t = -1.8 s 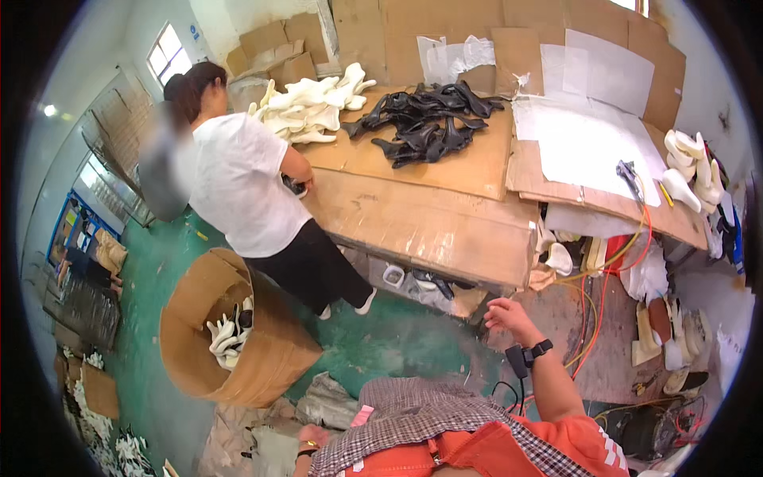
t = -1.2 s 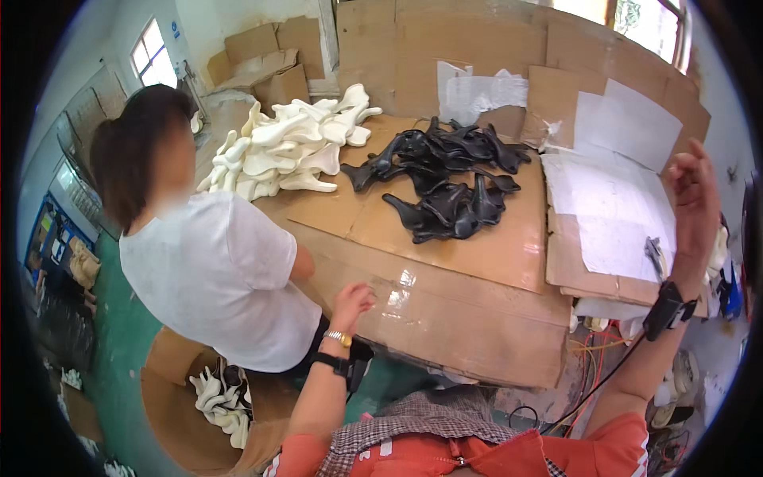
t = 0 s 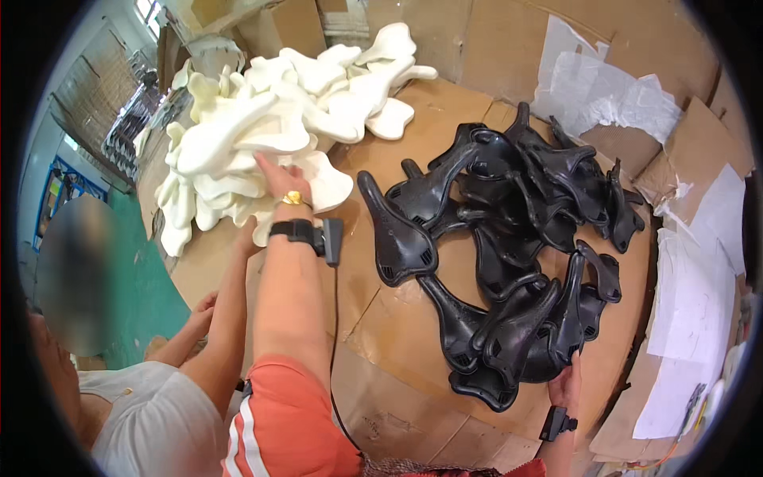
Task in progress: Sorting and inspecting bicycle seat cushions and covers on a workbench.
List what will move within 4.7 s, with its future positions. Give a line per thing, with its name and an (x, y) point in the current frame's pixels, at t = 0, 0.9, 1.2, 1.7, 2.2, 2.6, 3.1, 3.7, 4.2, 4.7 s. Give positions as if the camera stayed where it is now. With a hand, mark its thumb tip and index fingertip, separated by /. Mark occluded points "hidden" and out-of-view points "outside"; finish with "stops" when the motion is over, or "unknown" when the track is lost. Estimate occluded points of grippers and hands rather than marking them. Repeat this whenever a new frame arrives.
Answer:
black plastic saddle shell: (542, 355) (522, 345) (524, 335) (520, 348) (510, 317) (497, 364) (531, 445) (497, 443) (595, 425) (683, 284)
white foam saddle cushion: hidden hidden hidden hidden hidden hidden (419, 449) (421, 442) (445, 467) (445, 467)
white foam saddle cushion: hidden (379, 175) (532, 336) stops
white foam saddle cushion: hidden hidden hidden hidden hidden (404, 262) (468, 337) stops
pile of black saddle shells: (507, 221) (507, 221) (507, 221) (507, 221) (507, 221) (507, 221) (507, 221) (507, 221) (507, 221) (543, 200)
left hand: (254, 154)/(269, 158) (319, 260)/(314, 238) (275, 206)/(274, 203) (267, 164)/(253, 168) (265, 200)/(264, 201) (339, 259)/(341, 255) (376, 457)/(372, 446) (413, 464)/(406, 446) (419, 466)/(422, 453) (497, 222)/(485, 218)
right hand: (576, 349)/(566, 340) (547, 326)/(539, 319) (545, 328)/(536, 323) (546, 335)/(541, 328) (516, 323)/(501, 320) (501, 384)/(504, 352) outside/(532, 470) (512, 452)/(514, 441) (610, 433)/(613, 424) (677, 298)/(682, 291)

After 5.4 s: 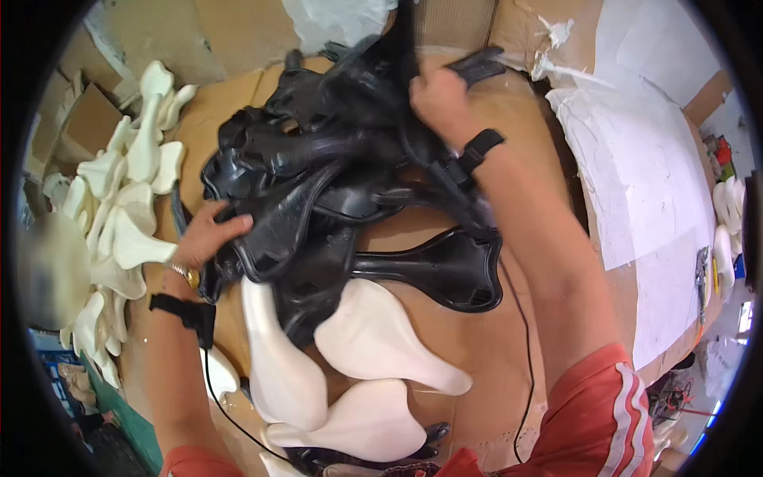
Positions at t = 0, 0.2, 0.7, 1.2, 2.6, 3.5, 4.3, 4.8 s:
black plastic saddle shell: (384, 72) (236, 156) (530, 80) (571, 94) (258, 144) (489, 65) (204, 158) (360, 47)
pile of black saddle shells: (322, 179) (287, 238) (289, 265) (289, 265) (261, 243) (272, 272) (246, 266) (244, 307)
left hand: (250, 221)/(245, 207) (211, 295)/(207, 283) (135, 184)/(129, 168) (281, 103)/(280, 110) (200, 206)/(202, 208) (239, 221)/(227, 202) (239, 268)/(228, 234) (228, 320)/(213, 276)
right hand: (416, 78)/(425, 75) (277, 190)/(278, 179) (523, 96)/(530, 99) (548, 89)/(555, 92) (272, 167)/(271, 158) (496, 96)/(499, 83) (237, 180)/(233, 169) (347, 77)/(354, 71)

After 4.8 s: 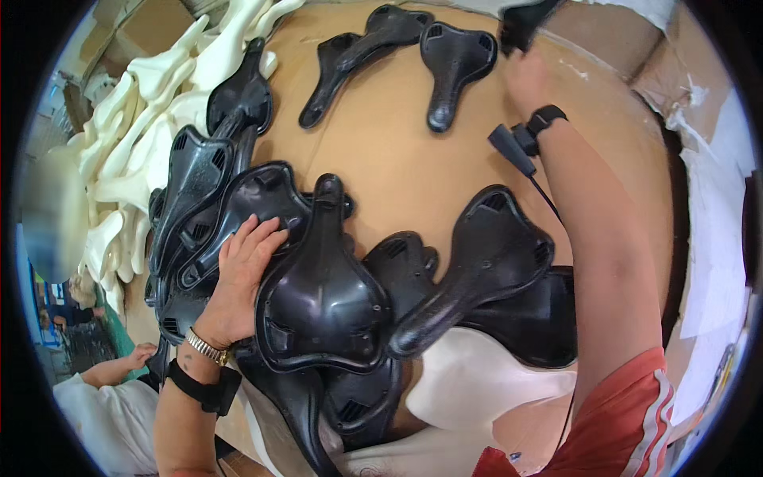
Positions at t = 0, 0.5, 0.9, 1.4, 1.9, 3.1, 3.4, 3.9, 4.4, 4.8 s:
black plastic saddle shell: (525, 21) (190, 162) (665, 326) (653, 463) hidden hidden hidden hidden hidden hidden
white foam saddle cushion: hidden hidden outside (298, 459) outside hidden hidden outside outside outside
pile of black saddle shells: (310, 280) (274, 297) (250, 332) stops
left hand: (292, 298)/(281, 234) (236, 359)/(231, 316) (237, 450)/(236, 436) (329, 469)/(307, 453) outside unknown
right hand: (503, 46)/(507, 42) (263, 181)/(250, 155) (669, 363)/(670, 324) unknown

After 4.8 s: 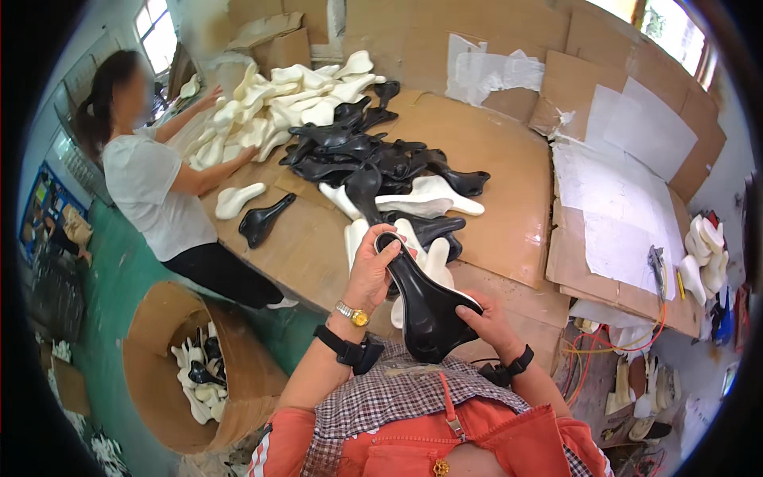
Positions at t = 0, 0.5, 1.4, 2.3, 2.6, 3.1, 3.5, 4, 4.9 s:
black plastic saddle shell: (429, 310) (509, 298) stops
white foam saddle cushion: (441, 286) (492, 317) hidden hidden hidden hidden hidden hidden hidden
white foam saddle cushion: (356, 238) (363, 238) (337, 268) (395, 230) (403, 206) (404, 226) (388, 218) (398, 260) (407, 243)
black plastic saddle shell: (432, 228) (432, 228) (471, 242) (429, 234) (419, 243) (415, 260) (409, 263) (429, 281) (451, 282)
left hand: (397, 244)/(395, 231) (374, 269)/(364, 259) (308, 255)/(292, 240) (378, 246)/(385, 233) (386, 239)/(394, 228) (389, 247)/(399, 239) (388, 256)/(392, 240) (363, 206)/(395, 200) (352, 187)/(368, 178)
right hand: (458, 309)/(453, 297) (499, 278)/(500, 265) (472, 245)/(475, 237) (453, 220)/(451, 211) (443, 228)/(443, 219) (436, 241)/(435, 232) (433, 258)/(434, 242) (452, 288)/(447, 271) (481, 286)/(472, 266)

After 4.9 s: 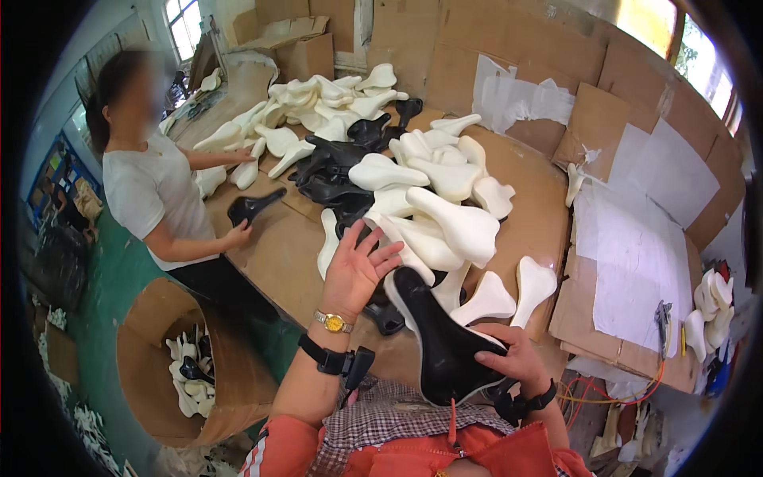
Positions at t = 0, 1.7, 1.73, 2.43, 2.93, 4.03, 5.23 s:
white foam saddle cushion: (403, 312) (420, 307) (419, 307) (372, 334) (381, 345) hidden hidden
black plastic saddle shell: (447, 346) (417, 340) (416, 340) (404, 339) (403, 345) (390, 367) (390, 367)
white foam saddle cushion: hidden hidden hidden hidden hidden (335, 343) (348, 321)
left hand: (355, 232)/(373, 223) (391, 275)/(390, 266) (390, 275)/(390, 266) (373, 278)/(375, 264) (378, 291)/(381, 278) (321, 350)/(321, 334) (319, 324)/(327, 308)
right hand: (476, 357)/(472, 333) (444, 350)/(439, 328) (443, 350)/(439, 329) (433, 348)/(427, 331) (429, 348)/(428, 332) (389, 285)/(374, 268) (427, 278)/(425, 265)

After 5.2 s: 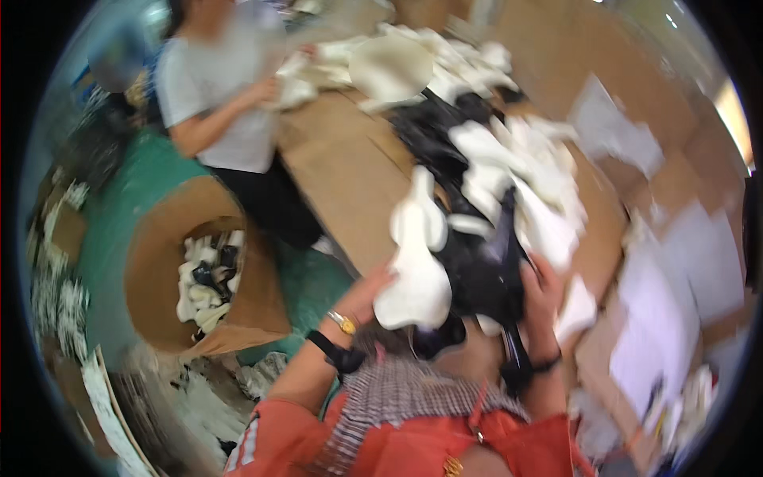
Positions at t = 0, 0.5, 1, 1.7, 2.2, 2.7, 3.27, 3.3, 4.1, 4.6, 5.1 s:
black plastic saddle shell: (548, 365) (548, 365) (548, 365) (548, 365) (515, 381) (525, 332) (446, 326) (446, 327) (256, 247) hidden hidden
white foam saddle cushion: hidden hidden hidden hidden hidden (487, 334) (387, 297) (381, 295) (265, 239) hidden hidden
black plastic saddle shell: (436, 339) (436, 339) (436, 339) (436, 339) (436, 339) (436, 339) (416, 283) (416, 283) (285, 228) hidden hidden
white foam saddle cushion: (414, 280) (442, 271) (428, 296) (474, 311) (456, 322) hidden hidden hidden hidden hidden hidden
black plastic saddle shell: (489, 274) (471, 281) (466, 285) (457, 323) (437, 332) (453, 337) (434, 359) (434, 360) (269, 236) hidden hidden
white foam saddle cushion: (542, 265) (542, 265) (542, 265) (542, 265) (542, 265) (542, 265) (542, 265) (542, 265) (482, 315) (413, 303) (365, 278)
left hand: (399, 274)/(407, 260) (440, 260)/(460, 262) (442, 270)/(458, 268) (461, 264)/(462, 249) (441, 274)/(436, 258) (499, 317)/(506, 301) (431, 299)/(424, 300) (433, 298)/(426, 300) (227, 270)/(246, 252) (402, 328)/(404, 317) (355, 301)/(358, 292)
right hand: (523, 267)/(523, 254) (494, 282)/(498, 268) (489, 292)/(489, 281) (488, 332)/(488, 324) (519, 373)/(525, 366) (519, 333)/(524, 324) (513, 342)/(511, 327) (512, 347)/(509, 333) (493, 340)/(493, 334) (449, 300)/(453, 283) (454, 308)/(457, 287)

